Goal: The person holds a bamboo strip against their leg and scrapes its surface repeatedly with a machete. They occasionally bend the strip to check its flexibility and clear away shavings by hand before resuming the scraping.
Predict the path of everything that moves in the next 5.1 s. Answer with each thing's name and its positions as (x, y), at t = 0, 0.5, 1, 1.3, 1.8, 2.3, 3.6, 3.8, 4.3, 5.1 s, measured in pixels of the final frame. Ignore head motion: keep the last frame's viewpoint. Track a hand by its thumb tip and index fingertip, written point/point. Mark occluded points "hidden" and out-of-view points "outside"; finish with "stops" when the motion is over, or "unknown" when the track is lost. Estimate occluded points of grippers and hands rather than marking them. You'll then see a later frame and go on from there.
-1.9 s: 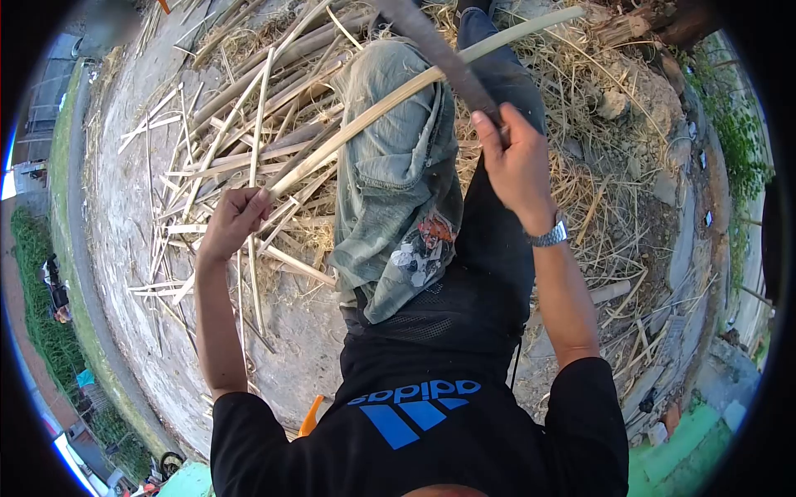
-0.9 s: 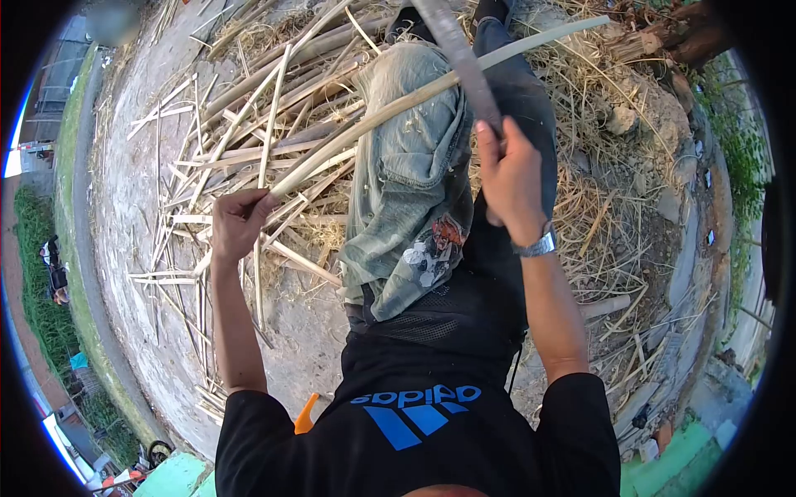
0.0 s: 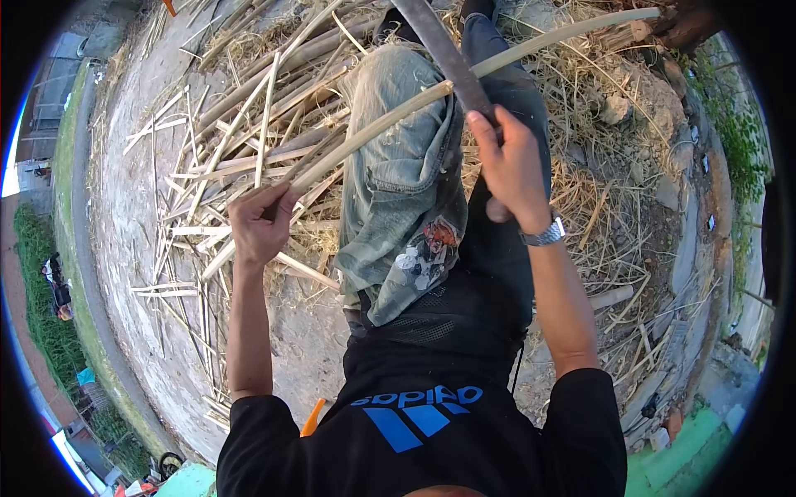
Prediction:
long pale bamboo strip: (398, 112) (398, 117) (392, 118) (392, 119) (408, 114) (401, 115) (400, 124) (401, 120) (419, 106) (265, 39)
machete with wooden handle: (455, 68) (454, 74) (486, 66) (547, 46) (482, 63) (448, 65) (433, 68) (504, 51) (428, 64) (636, 33)
left hand: (295, 184)/(290, 174) (294, 182)/(291, 181) (267, 185)/(257, 195) (281, 191)/(270, 199) (293, 171)/(281, 184) (317, 162)/(298, 177) (291, 197)/(279, 211) (298, 193)/(288, 208) (332, 169)/(322, 184) (247, 148)/(259, 151)
right hand: (472, 112)/(484, 123) (470, 126)/(479, 147) (501, 120)/(506, 142) (538, 86)/(533, 116) (501, 111)/(504, 134) (460, 127)/(461, 148) (456, 132)/(468, 145) (493, 99)/(502, 118) (458, 131)/(464, 151) (586, 67)/(579, 87)

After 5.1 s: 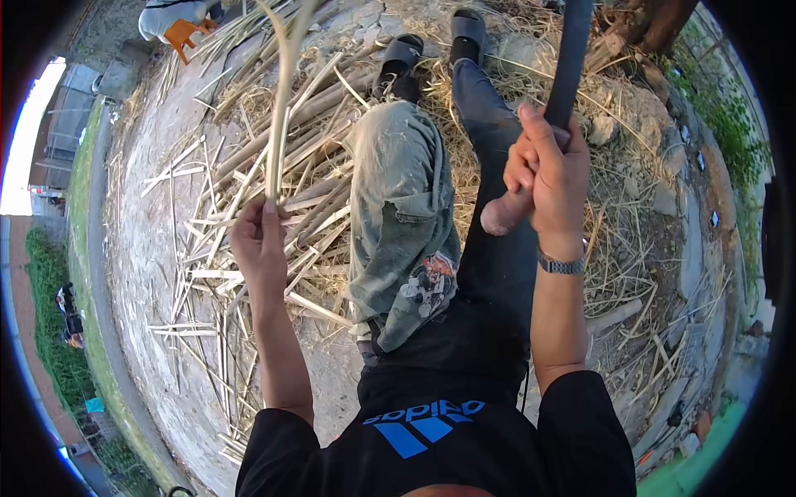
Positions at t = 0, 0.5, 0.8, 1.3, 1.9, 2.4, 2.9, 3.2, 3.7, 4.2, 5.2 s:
long pale bamboo strip: (281, 106) (262, 223) (357, 165) (358, 211) (374, 192) (381, 186) (380, 188) (396, 185) (382, 200) (385, 194) (380, 203)
machete with wooden handle: (571, 62) (438, 125) (504, 115) (525, 66) (369, 219) (364, 130) (395, 91) (377, 164) (469, 54) (399, 127) (514, 74)
left hand: (271, 197)/(281, 200) (440, 216)/(446, 199) (305, 295)/(302, 271) (305, 254)/(306, 263) (352, 249)/(367, 258) (348, 256)/(356, 277) (330, 292)/(338, 310) (334, 295)/(341, 311) (306, 308)/(312, 319) (300, 293)/(298, 316) (304, 291)/(298, 289)
right hand: (531, 105)/(531, 122) (467, 211)/(494, 202) (524, 195)/(542, 188) (524, 141)/(541, 135) (432, 245)/(452, 223) (415, 174)/(452, 174) (452, 131)/(487, 130) (437, 177)/(473, 166) (510, 95)/(532, 113) (451, 167)/(488, 169) (523, 121)/(515, 152)

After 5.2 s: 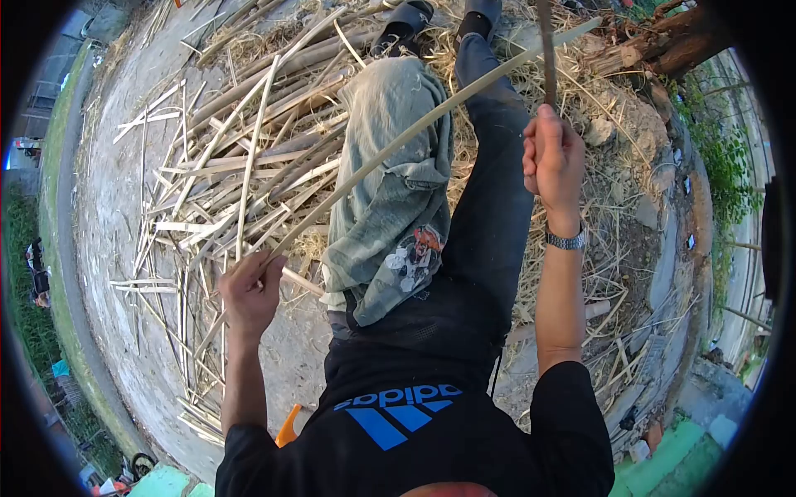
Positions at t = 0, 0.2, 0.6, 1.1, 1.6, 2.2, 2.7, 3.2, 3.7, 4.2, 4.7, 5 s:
long pale bamboo strip: (373, 163) (362, 167) (360, 164) (371, 154) (376, 143) (348, 174) (340, 176) (339, 173) (345, 172) (341, 160) (371, 147) (374, 74)
machete with wooden handle: (549, 56) (460, 75) (539, 63) (494, 75) (386, 89) (542, 65) (548, 76) (477, 71) (476, 67) (521, 53) (493, 55) (362, 124)
left hand: (278, 253)/(271, 250) (281, 240)/(275, 237) (266, 230)/(262, 227) (293, 212)/(288, 208) (331, 191)/(322, 196) (216, 258)/(212, 280) (209, 258)/(201, 281) (219, 252)/(208, 275) (231, 250)/(220, 272) (224, 230)/(214, 254) (261, 217)/(252, 246) (266, 159)/(267, 176)
right hand: (550, 104)/(531, 133) (496, 125)/(490, 152) (542, 104)/(540, 127) (492, 110)/(505, 135) (423, 151)/(448, 164) (542, 97)/(553, 121) (538, 118)/(537, 140) (476, 114)/(488, 130) (472, 101)/(481, 111) (515, 91)/(520, 112) (493, 109)/(501, 129) (421, 196)/(436, 210)

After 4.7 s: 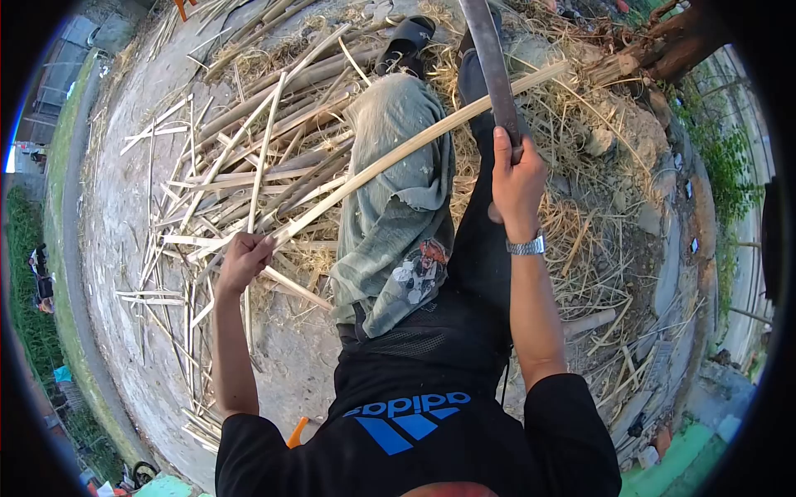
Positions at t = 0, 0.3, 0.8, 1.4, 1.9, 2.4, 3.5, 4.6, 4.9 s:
long pale bamboo strip: (379, 165) (383, 95) hidden outside (473, 46) (396, 112) (367, 139) (379, 151) (379, 155)
machete with wooden handle: (495, 75) (372, 144) hidden outside (493, 7) (459, 53) (335, 178) (396, 79) (379, 107)
left hand: (273, 233)/(264, 261) (279, 177)/(280, 193) unknown
right hand: (496, 127)/(504, 145) (430, 212)/(444, 225) (602, 186)/(613, 178) (517, 23)/(551, 27) (566, 71)/(596, 77) (519, 163)/(539, 157) (402, 234)/(407, 202) (436, 133)/(468, 150) (418, 165)/(459, 167)

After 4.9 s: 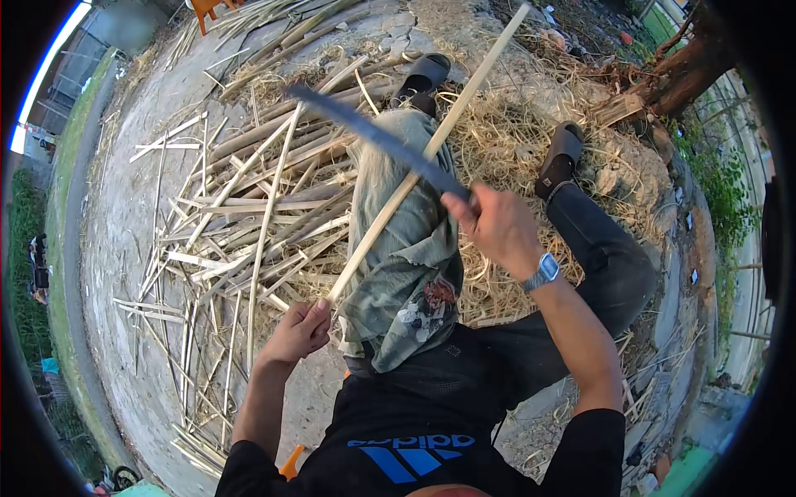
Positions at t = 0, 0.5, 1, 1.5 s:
machete with wooden handle: (400, 152) (406, 145) (358, 199) (352, 246)
left hand: (324, 292)/(314, 330) (320, 305)/(318, 340) (322, 280)/(326, 271) (350, 261)/(342, 273)
right hand: (436, 212)/(474, 215) (448, 206)/(480, 217) (415, 245)/(451, 243) (402, 274)/(445, 266)

